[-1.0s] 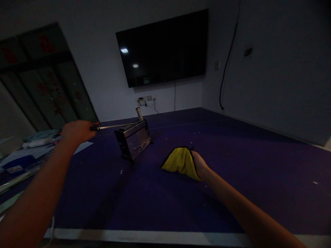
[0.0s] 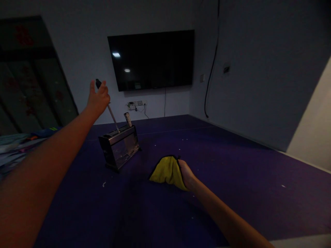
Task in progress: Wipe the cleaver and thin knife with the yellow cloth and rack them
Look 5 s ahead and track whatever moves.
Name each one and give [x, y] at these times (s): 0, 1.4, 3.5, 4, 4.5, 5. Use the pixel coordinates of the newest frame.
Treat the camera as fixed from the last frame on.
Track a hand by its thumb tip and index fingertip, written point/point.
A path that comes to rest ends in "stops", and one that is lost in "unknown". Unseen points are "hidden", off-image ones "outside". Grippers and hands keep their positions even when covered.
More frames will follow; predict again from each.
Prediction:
thin knife with black handle: [109, 107] [117, 119] [119, 120] [138, 111] [160, 100] [198, 100]
cleaver with silver handle: [128, 120] [128, 120] [128, 120] [151, 112] [179, 102] [207, 105]
black and steel knife rack: [120, 147] [120, 147] hidden hidden [160, 136] [197, 127]
yellow cloth with grey back: [169, 172] [169, 173] [224, 183] stops
left hand: [108, 98]/[113, 99] [119, 127]/[122, 130] unknown
right hand: [173, 162]/[169, 163] [172, 163]/[170, 165] [203, 148]/[203, 148] [174, 140]/[179, 126] [178, 126]/[183, 111] [199, 124]/[221, 118]

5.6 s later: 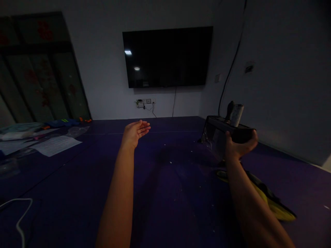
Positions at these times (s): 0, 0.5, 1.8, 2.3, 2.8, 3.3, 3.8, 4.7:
yellow cloth with grey back: [264, 198] [264, 198] [264, 198] [264, 198] [264, 198] [264, 198] [235, 184] [185, 159]

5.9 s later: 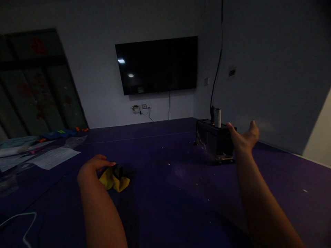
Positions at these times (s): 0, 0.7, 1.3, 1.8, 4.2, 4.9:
thin knife with black handle: [212, 114] [212, 114] [212, 114] [212, 114] [157, 110] [133, 111]
cleaver with silver handle: [218, 118] [218, 118] [218, 118] [218, 118] [178, 112] [147, 111]
black and steel knife rack: [215, 141] [215, 141] [215, 141] [215, 141] [162, 142] [137, 141]
yellow cloth with grey back: [115, 178] [115, 178] [115, 178] hidden [214, 177] [214, 177]
left hand: [115, 164]/[109, 161] [130, 142]/[125, 141] [124, 147]/[118, 146] unknown
right hand: [228, 124]/[252, 121] [210, 138]/[238, 132] [211, 139]/[236, 132] [211, 138]/[236, 132] [182, 140]/[181, 125] [184, 135]/[185, 119]

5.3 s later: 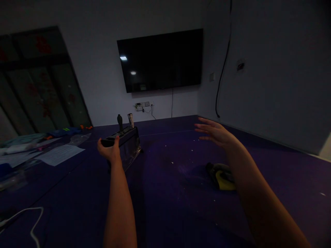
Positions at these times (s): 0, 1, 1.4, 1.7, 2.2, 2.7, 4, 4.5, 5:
cleaver with silver handle: [131, 121] [131, 119] [131, 119] [131, 119] [132, 118] [130, 109] [187, 159] [165, 160] [174, 158]
yellow cloth with grey back: [221, 176] [221, 176] [224, 179] [206, 176] [198, 199] [195, 194] [211, 199] [204, 173] [189, 174]
left hand: [118, 137]/[101, 138] [121, 132]/[98, 129] [128, 124]/[126, 122] unknown
right hand: [198, 126]/[197, 119] [205, 145]/[205, 143] [213, 172]/[209, 167] [196, 148]/[191, 151] [181, 172]/[179, 171] [182, 163]/[180, 166] [186, 158]/[190, 164] [210, 152]/[207, 145] [184, 169]/[182, 166]

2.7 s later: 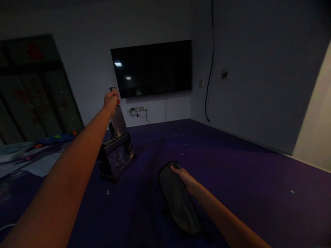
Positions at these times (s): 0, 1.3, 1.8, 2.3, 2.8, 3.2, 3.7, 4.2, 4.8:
cleaver with silver handle: [118, 118] [170, 165] [151, 166] [159, 164] [156, 166] [155, 164] [153, 165] [152, 161] [157, 163]
yellow cloth with grey back: [178, 198] [188, 202] [186, 177] [171, 179] [168, 177] [175, 177] [167, 179] stops
left hand: [120, 91]/[120, 93] [174, 186]/[177, 192] [167, 183]/[166, 188] [172, 189]/[169, 191] [170, 186]/[168, 191] [170, 187]/[168, 194] [167, 188]/[165, 190] [166, 184]/[163, 186] [169, 190]/[166, 190]
right hand: [170, 168]/[169, 171] [173, 163]/[177, 169] [195, 156]/[193, 149] [172, 174]/[170, 171] [173, 179]/[167, 174] [168, 184]/[160, 182] [172, 186]/[158, 178] [175, 185]/[158, 176] [175, 181]/[162, 174]

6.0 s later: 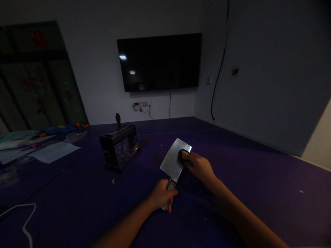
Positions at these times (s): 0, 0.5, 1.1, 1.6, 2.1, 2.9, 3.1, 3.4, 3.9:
yellow cloth with grey back: [185, 157] [173, 174] [182, 161] [188, 156] [173, 172] [176, 166] [189, 154] [187, 154] [173, 172]
right hand: [189, 163]/[181, 153] [176, 180]/[166, 172] [189, 166]/[179, 157] [194, 163]/[184, 150] [181, 180]/[167, 170] [184, 173]/[172, 162] [195, 160]/[186, 150] [190, 162]/[184, 150] [171, 177]/[166, 172]

